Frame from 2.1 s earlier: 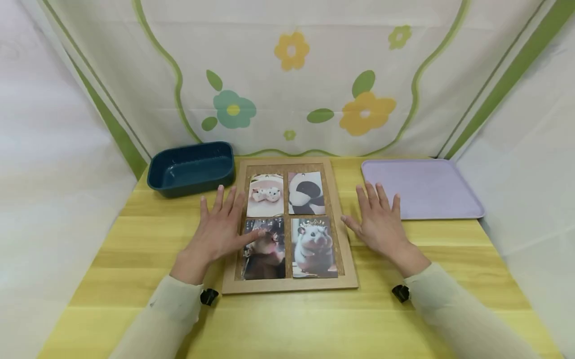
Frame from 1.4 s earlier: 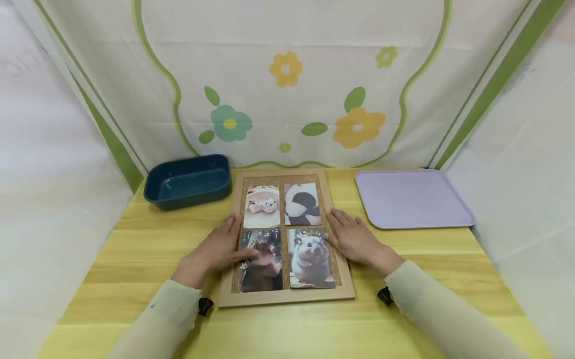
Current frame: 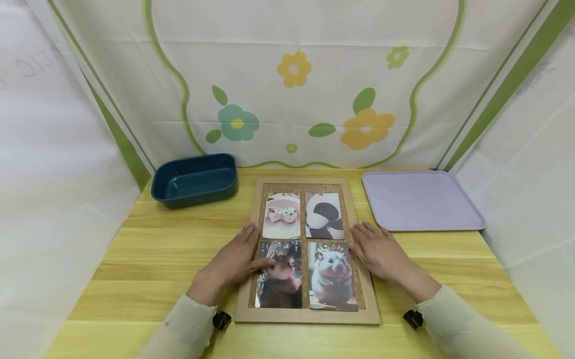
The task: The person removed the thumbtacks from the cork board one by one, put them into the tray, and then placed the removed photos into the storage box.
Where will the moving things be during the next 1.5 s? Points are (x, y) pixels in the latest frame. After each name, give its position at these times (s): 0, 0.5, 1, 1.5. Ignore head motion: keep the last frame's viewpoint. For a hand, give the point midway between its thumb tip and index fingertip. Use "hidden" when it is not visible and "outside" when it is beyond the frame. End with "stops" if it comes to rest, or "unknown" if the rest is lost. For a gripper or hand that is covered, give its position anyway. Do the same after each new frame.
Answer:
left hand: (265, 245) (264, 244) (260, 239) (223, 206)
right hand: (353, 237) (353, 238) (350, 234) (303, 201)

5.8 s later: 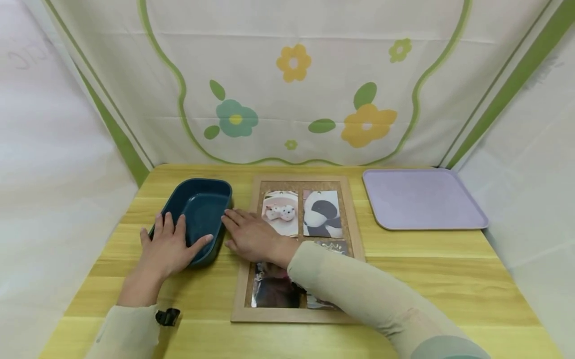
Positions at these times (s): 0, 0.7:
dark teal storage box: (192, 222) (180, 233)
left hand: (192, 226) (178, 238)

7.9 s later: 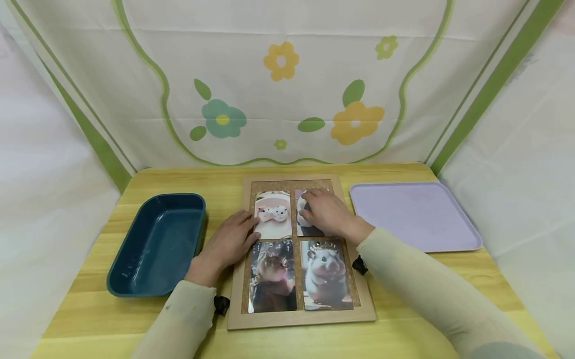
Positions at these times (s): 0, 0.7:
right hand: (301, 205) (293, 188)

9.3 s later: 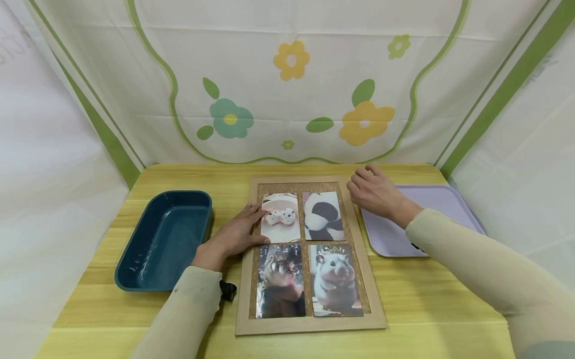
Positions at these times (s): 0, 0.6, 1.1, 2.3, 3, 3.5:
small metal thumbtack: (351, 193) (377, 204) (388, 214) (383, 210) stops
right hand: (358, 188) (384, 195) (393, 204) (389, 203) (346, 203) (316, 215)

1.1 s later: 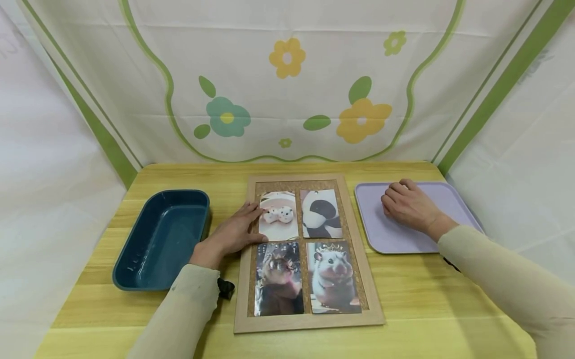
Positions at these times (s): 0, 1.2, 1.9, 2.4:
right hand: (391, 202) (386, 200) (344, 200) (314, 213)

